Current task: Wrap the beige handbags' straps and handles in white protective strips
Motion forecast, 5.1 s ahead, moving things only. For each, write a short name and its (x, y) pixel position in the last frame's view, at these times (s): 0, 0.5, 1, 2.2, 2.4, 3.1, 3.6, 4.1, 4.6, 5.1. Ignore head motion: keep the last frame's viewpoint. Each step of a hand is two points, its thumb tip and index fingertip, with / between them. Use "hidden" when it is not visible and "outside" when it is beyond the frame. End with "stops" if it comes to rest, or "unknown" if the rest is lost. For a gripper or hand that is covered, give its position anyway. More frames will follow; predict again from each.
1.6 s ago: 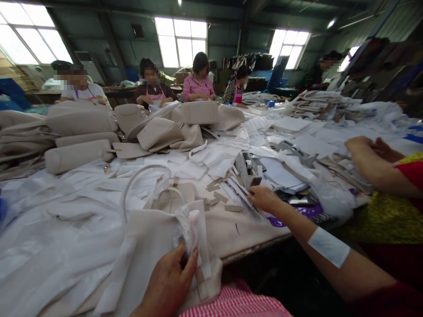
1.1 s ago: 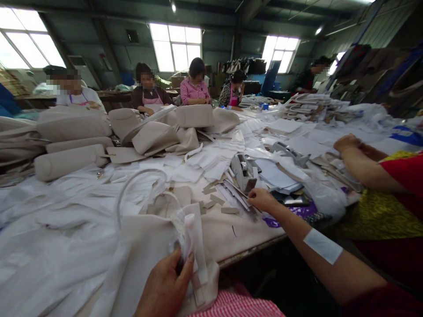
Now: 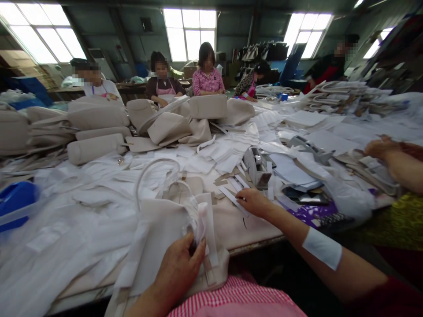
beige handbag with white foam cover: (173, 242) (172, 243) (172, 241) (175, 245) (168, 248) (160, 248) (159, 248) stops
white protective paper strip: (235, 199) (236, 204) (236, 205) (209, 235) (209, 237) (212, 245) (215, 252) (219, 244) (212, 246) (209, 265)
left hand: (203, 240)/(201, 252) (202, 240)/(199, 252) (201, 240)/(199, 251) (202, 244)/(203, 250) (202, 246)/(202, 251) (199, 250)/(197, 253) stops
right hand: (239, 200)/(236, 200) (230, 193)/(220, 186) (229, 194)/(224, 190) (210, 230)/(208, 236) (204, 231)/(199, 237) (200, 236)/(199, 241) (201, 246)/(197, 248) (198, 234)/(195, 240) (188, 239)/(188, 240) (186, 247)/(190, 242)

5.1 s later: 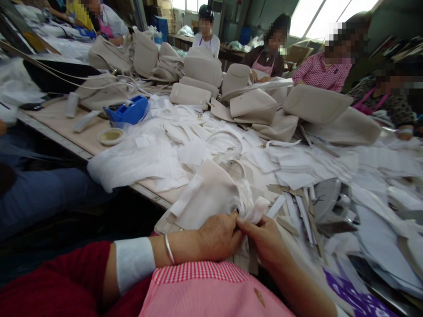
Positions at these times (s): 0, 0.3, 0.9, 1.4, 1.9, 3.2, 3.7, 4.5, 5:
beige handbag with white foam cover: (210, 201) (211, 201) (217, 202) (220, 205) (221, 206) (221, 206) (221, 208) (221, 208) (217, 207)
white protective paper strip: (253, 254) (251, 253) (237, 211) (239, 210) (238, 209) (241, 217) (249, 225) (248, 221) (246, 223)
left hand: (243, 230)/(239, 230) (246, 235)/(242, 234) (238, 217)/(239, 204) (234, 206)/(236, 210) (244, 228)/(239, 210) (254, 225)/(246, 229) (254, 225)/(244, 239) (252, 230)/(248, 239) (256, 232)/(248, 237)
right hand: (239, 222)/(238, 219) (240, 215)/(240, 213) (243, 211)/(243, 211) (244, 210)/(242, 210) (246, 210)/(244, 207) (261, 205)/(249, 203) (257, 230)/(251, 223) (259, 231)/(254, 235) (250, 218)/(250, 226)

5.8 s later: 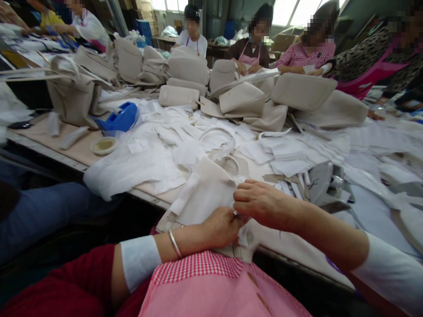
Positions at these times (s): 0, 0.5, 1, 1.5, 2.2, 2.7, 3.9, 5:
left hand: (248, 215)/(243, 233) (248, 217)/(245, 229) (246, 221)/(240, 229) (247, 220)/(241, 229) (249, 217)/(243, 227) (249, 214)/(242, 224) (247, 216)/(244, 225) (237, 216)/(236, 222)
right hand: (238, 214)/(244, 217) (242, 212)/(245, 217) (240, 213)/(241, 214) (245, 217)/(244, 219) (254, 223)/(246, 219) (366, 190)/(360, 194) (334, 205)/(338, 216) (240, 210)/(245, 226)

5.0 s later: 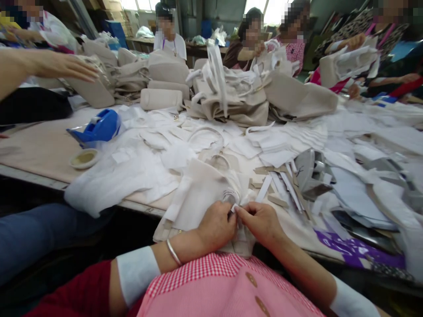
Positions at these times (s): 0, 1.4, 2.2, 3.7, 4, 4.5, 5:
beige handbag with white foam cover: (206, 203) (214, 207) (217, 208) (207, 198) (205, 202) (206, 203) (212, 209)
beige strap in translucent wrap: (217, 75) (217, 75) (217, 75) (202, 113) (161, 106) (172, 118) (220, 126)
left hand: (233, 213)/(233, 219) (243, 212)/(241, 221) (229, 192)/(229, 194) (199, 99)/(198, 102) (158, 80)/(159, 77) (194, 120)/(192, 108) (229, 141)/(226, 136)
right hand: (236, 207)/(242, 221) (245, 210)/(247, 218) (239, 202)/(239, 207) (234, 204)/(232, 200) (240, 201)/(239, 194) (236, 202)/(234, 197) (241, 179)/(238, 177)

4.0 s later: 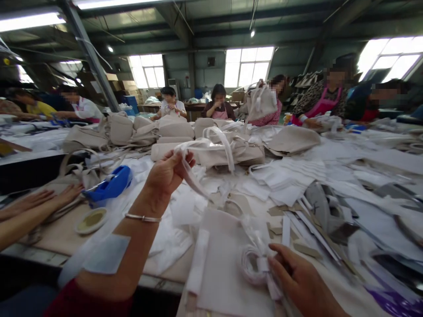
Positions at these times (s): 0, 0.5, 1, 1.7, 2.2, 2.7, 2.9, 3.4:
beige handbag with white foam cover: (231, 264) (233, 267) (242, 275) stops
beige strap in translucent wrap: (190, 176) (193, 176) (231, 179) (230, 176) (191, 203) (236, 209) (242, 209) (224, 216)
left hand: (182, 151)/(182, 150) (208, 172)/(205, 163) (242, 188)/(238, 182) (234, 208)/(227, 179) (204, 171)/(201, 177) (224, 238)/(235, 241) (231, 289)/(234, 285) (219, 279)/(224, 286)
right hand: (271, 259)/(267, 248) (268, 263)/(262, 254) (266, 231)/(261, 227) (246, 187)/(232, 178) (226, 211)/(221, 191) (229, 208)/(227, 205) (238, 192)/(238, 191) (217, 234)/(206, 234)

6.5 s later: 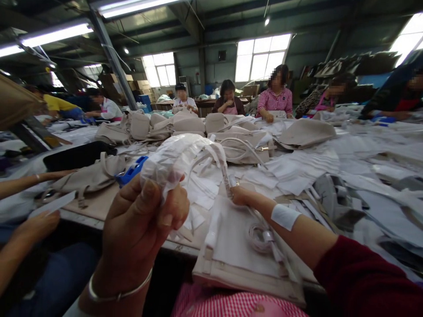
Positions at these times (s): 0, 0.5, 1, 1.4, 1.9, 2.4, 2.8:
beige strap in translucent wrap: (182, 152) (212, 166) (223, 188) (217, 180) (212, 177) (226, 178) (236, 186)
left hand: (161, 182)/(184, 178) (212, 192)/(212, 188) (216, 186)/(227, 202) (223, 180)/(223, 181) (220, 194)/(219, 200) (228, 208)/(232, 215) (231, 208)/(226, 214)

